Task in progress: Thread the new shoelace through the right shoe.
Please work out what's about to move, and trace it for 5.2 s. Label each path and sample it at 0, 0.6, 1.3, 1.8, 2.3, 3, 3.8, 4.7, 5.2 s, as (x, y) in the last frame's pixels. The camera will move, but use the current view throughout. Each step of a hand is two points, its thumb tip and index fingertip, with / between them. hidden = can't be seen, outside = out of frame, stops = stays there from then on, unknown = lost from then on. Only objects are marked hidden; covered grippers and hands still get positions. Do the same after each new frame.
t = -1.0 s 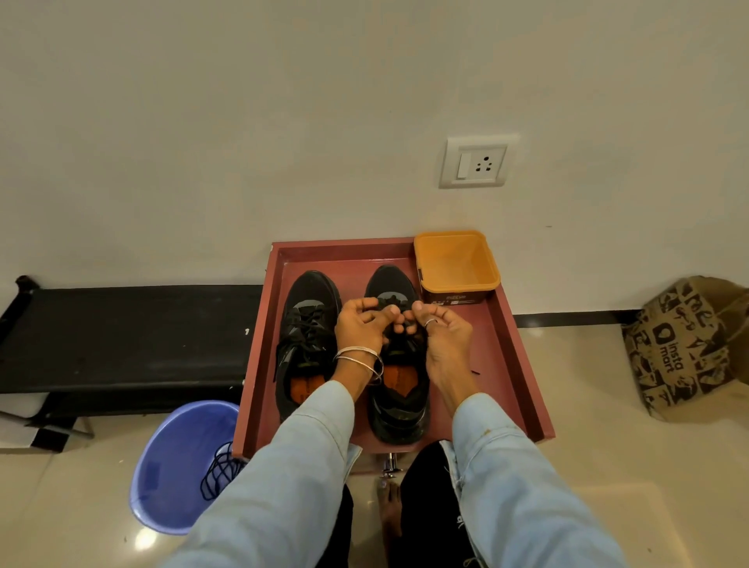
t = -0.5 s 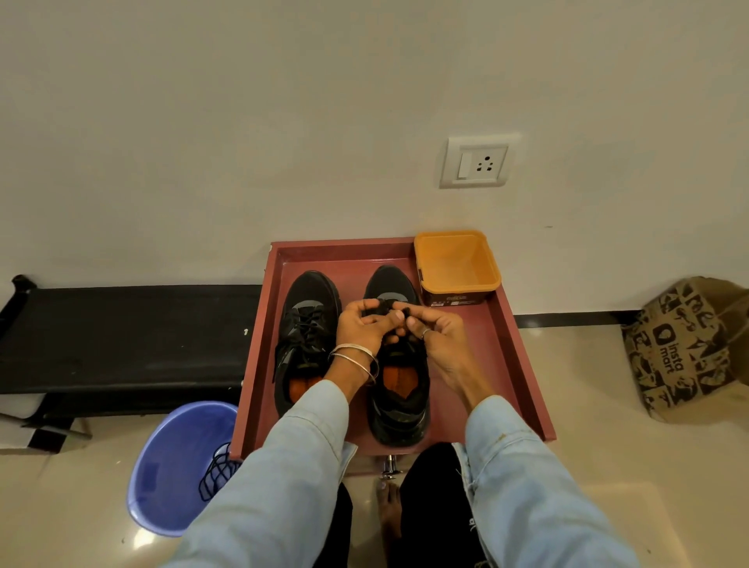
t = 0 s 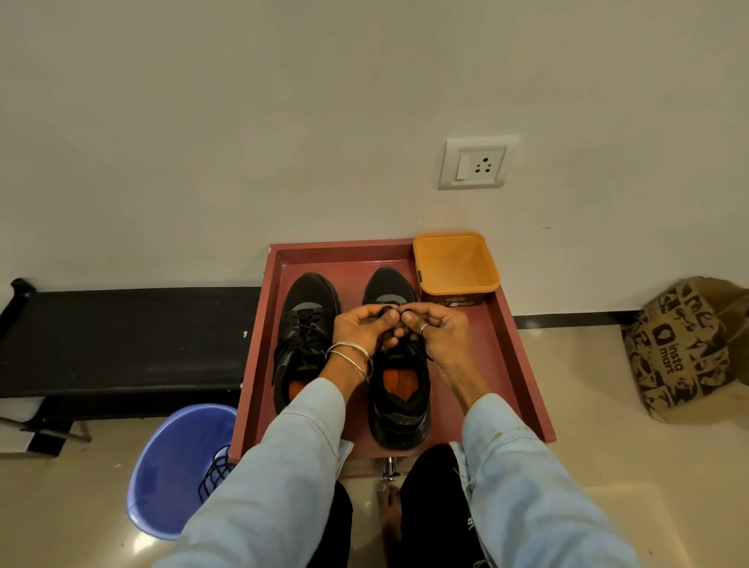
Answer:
black shoelace: (397, 316) (398, 318) (402, 322) (394, 323) (394, 325) (396, 333) (393, 328) stops
left hand: (397, 317)/(396, 312) (396, 318)/(404, 304) (391, 318)/(391, 331) (388, 314)/(393, 324) (395, 310)/(396, 313) (364, 332)/(369, 345) (394, 367)/(377, 335) (388, 358)/(365, 335) (387, 354)/(366, 333)
right hand: (402, 316)/(399, 308) (402, 307)/(395, 312) (412, 331)/(413, 310) (402, 326)/(405, 315) (406, 321)/(403, 318) (435, 345)/(433, 356) (407, 370)/(400, 350) (400, 354)/(401, 350) (405, 364)/(401, 341)

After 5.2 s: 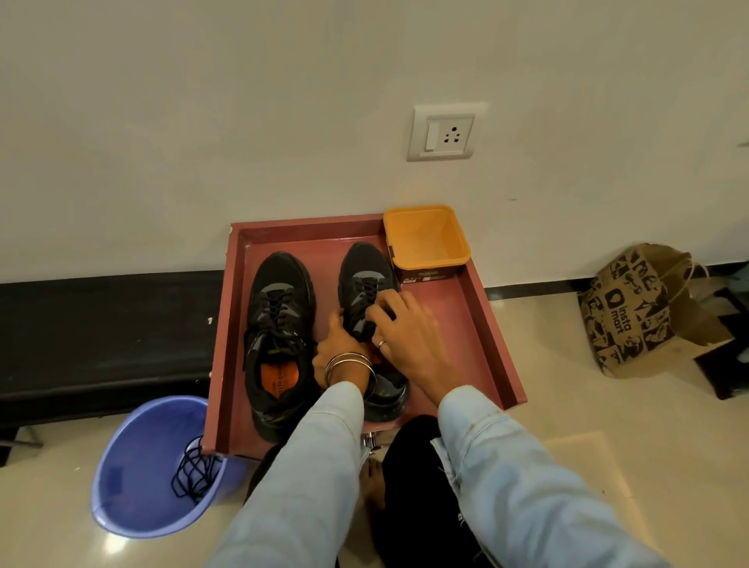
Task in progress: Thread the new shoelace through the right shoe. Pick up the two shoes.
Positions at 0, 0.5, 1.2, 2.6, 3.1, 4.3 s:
black sneaker with orange insole (right): (367, 329) (366, 328) (370, 332) (352, 298) (302, 180) (62, 256)
black sneaker with orange insole (left): (280, 344) (280, 344) (280, 344) (289, 304) (199, 206) (7, 282)
black shoelace: (367, 301) (365, 301) (369, 301) (345, 277) stops
left hand: (362, 331)/(340, 311) (359, 329)/(339, 310) (371, 336)/(341, 319) (289, 398)/(295, 371) (223, 301)/(218, 274) outside
right hand: (381, 340)/(376, 317) (375, 335)/(381, 328) (376, 331)/(388, 311) (356, 372)/(357, 348) (302, 275)/(305, 265) (2, 402)/(28, 359)

